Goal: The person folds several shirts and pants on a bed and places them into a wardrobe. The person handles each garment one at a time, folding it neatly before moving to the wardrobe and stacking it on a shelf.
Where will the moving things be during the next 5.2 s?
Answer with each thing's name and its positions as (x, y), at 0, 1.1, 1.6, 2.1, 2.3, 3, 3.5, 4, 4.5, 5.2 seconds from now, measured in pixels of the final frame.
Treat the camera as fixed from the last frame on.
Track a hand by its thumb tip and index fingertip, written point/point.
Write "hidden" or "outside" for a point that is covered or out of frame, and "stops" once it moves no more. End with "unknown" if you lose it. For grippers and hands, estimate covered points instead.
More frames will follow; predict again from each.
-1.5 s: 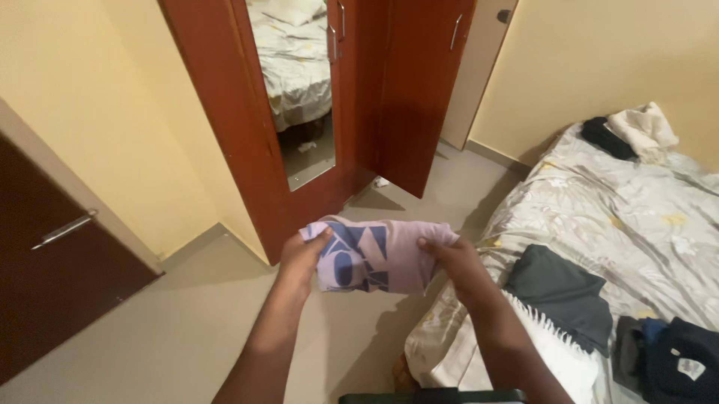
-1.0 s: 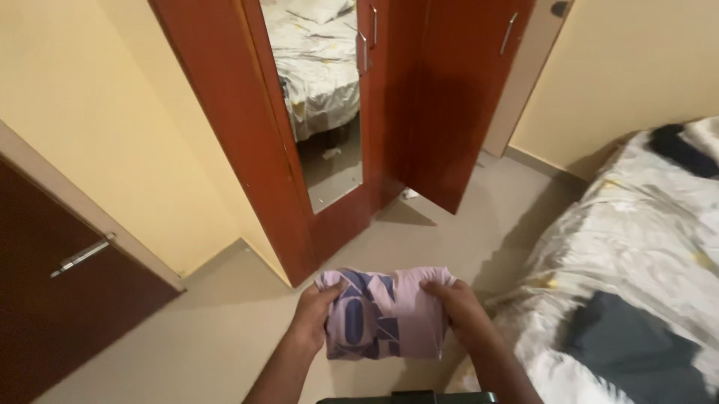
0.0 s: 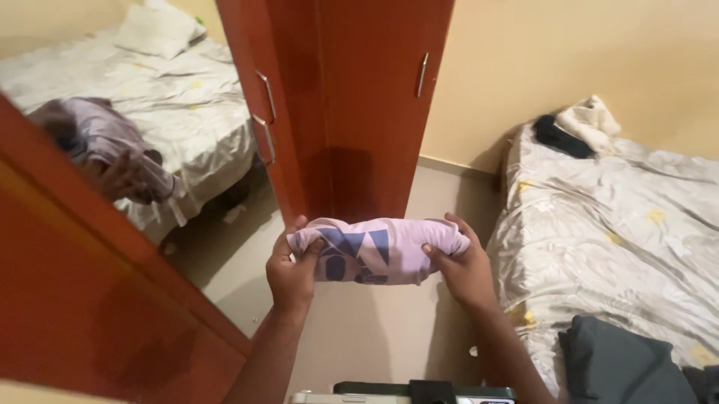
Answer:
lilac T-shirt with blue print: (376, 251) (421, 242) (461, 199) (468, 174) (480, 159) (502, 113) (526, 82) (520, 55) (482, 28) (360, 6)
left hand: (321, 242)/(312, 232) (376, 214)/(377, 192) (421, 175)/(413, 159) (435, 155)/(427, 140) (445, 138)/(445, 133) (471, 94)/(473, 94) (497, 57)/(499, 57) (507, 13)/(508, 17) outside outside
right hand: (427, 248)/(443, 222) (481, 222)/(481, 221) (512, 179)/(514, 178) (498, 163)/(525, 152) (513, 144)/(540, 137) (540, 94)/(543, 91) (562, 68)/(562, 66) (549, 56)/(544, 55) (509, 29)/(506, 30) outside/(363, 2)

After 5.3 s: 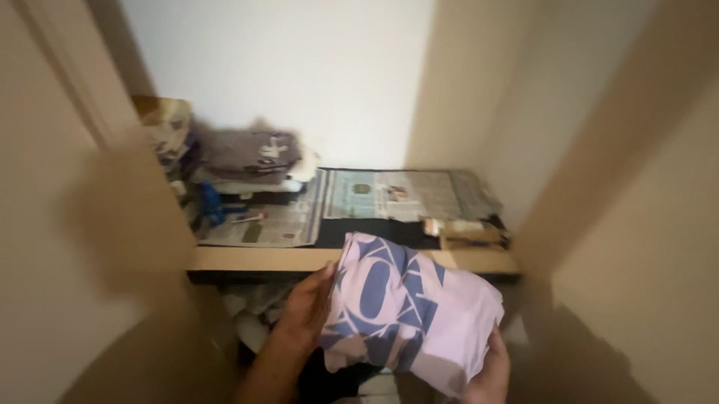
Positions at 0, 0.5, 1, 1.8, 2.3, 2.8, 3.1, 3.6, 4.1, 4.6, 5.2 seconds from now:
lilac T-shirt with blue print: (410, 314) (344, 188) (300, 112) (256, 101) (258, 102) (258, 103) (258, 103) (258, 103) (258, 103) hidden hidden
left hand: (334, 263)/(361, 262) (295, 154)/(308, 144) (262, 108)/(273, 107) (223, 89)/(219, 84) (224, 95)/(219, 95) (252, 70)/(235, 57) (252, 95)/(237, 77) (226, 122)/(206, 103) (173, 230)/(127, 214) outside unknown
right hand: (493, 314)/(467, 298) (370, 192)/(370, 181) (331, 104)/(322, 105) (287, 102)/(287, 97) (288, 101)/(292, 101) (274, 81)/(280, 63) (275, 93)/(280, 78) (261, 122)/(265, 103) (195, 206)/(182, 179) (25, 395)/outside outside

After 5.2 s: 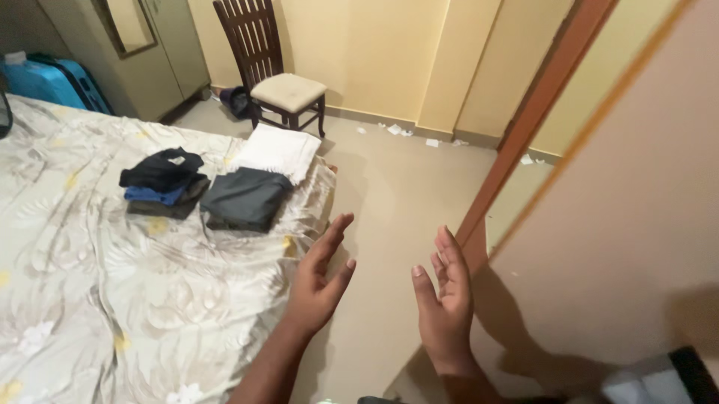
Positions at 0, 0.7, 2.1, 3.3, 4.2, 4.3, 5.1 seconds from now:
left hand: (352, 263)/(342, 215) (245, 236)/(234, 202) (273, 140)/(266, 118) (357, 76)/(349, 63) (349, 46)/(342, 35) (349, 41)/(340, 30) (332, 7)/outside
right hand: (419, 271)/(443, 233) (342, 225)/(359, 201) (307, 135)/(319, 121) (374, 79)/(377, 71) (365, 44)/(368, 40) (366, 38)/(369, 34) (348, 4)/outside

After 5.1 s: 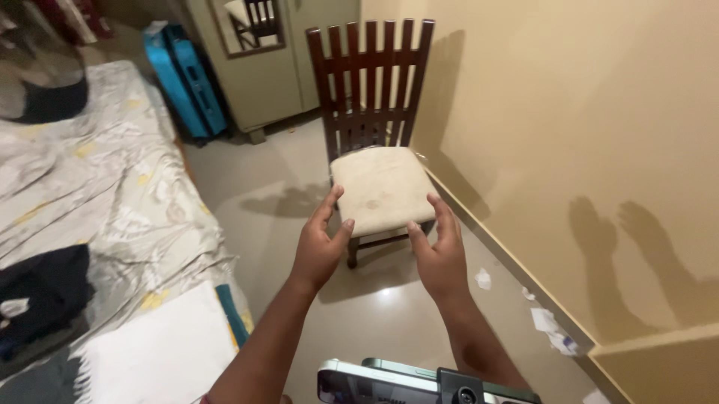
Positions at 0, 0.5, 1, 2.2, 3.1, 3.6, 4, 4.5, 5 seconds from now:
black collared shirt with white label: (36, 296) (36, 296) (36, 296) (36, 296) (36, 296) (36, 296) outside (11, 256) outside
left hand: (351, 222)/(339, 186) (289, 165)/(271, 136) (256, 120)/(240, 99) (142, 71)/(117, 65) outside outside outside outside/(3, 280) outside
right hand: (412, 226)/(431, 195) (339, 161)/(353, 134) (288, 110)/(297, 91) (156, 73)/(147, 59) (8, 109)/outside outside outside outside/(3, 224) outside

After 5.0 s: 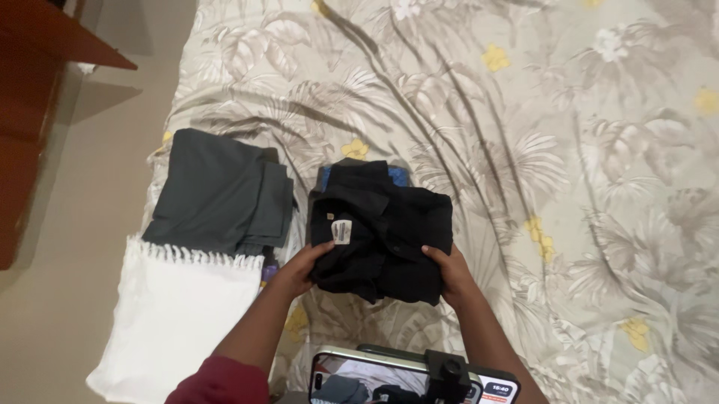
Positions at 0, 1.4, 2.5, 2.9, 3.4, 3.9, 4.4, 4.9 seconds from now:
black collared shirt with white label: (380, 238) (367, 282) (306, 369) outside outside outside outside outside
left hand: (331, 245)/(338, 242) (286, 309)/(308, 306) outside outside outside outside outside outside
right hand: (425, 249)/(425, 237) (424, 392)/(425, 348) outside outside outside outside outside outside

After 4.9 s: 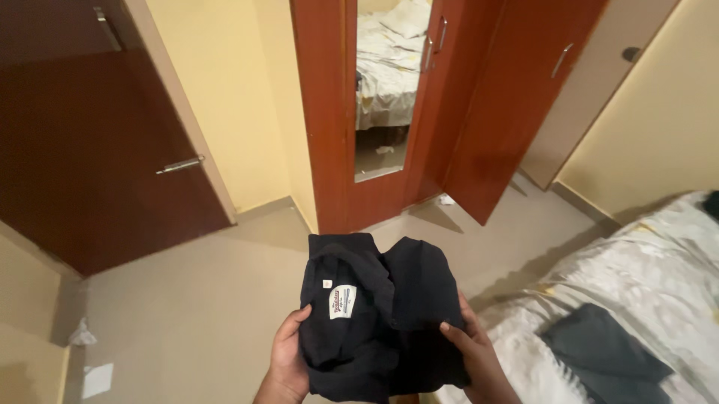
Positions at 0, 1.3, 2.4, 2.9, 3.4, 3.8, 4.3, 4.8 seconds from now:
black collared shirt with white label: (382, 318) (394, 149) (498, 157) (565, 140) (600, 125) (621, 127) (664, 115) (669, 100)
left hand: (307, 308)/(336, 305) (346, 127)/(365, 125) (459, 134)/(477, 138) (529, 115)/(545, 124) (574, 103)/(588, 113) (597, 106)/(611, 118) (639, 92)/(654, 103) (641, 82)/(651, 91)
right hand: (444, 328)/(448, 292) (436, 159)/(448, 149) (539, 168)/(557, 165) (603, 153)/(623, 152) (631, 133)/(653, 138) (650, 135)/(673, 142) (696, 125)/(713, 128) (701, 110)/(712, 109)

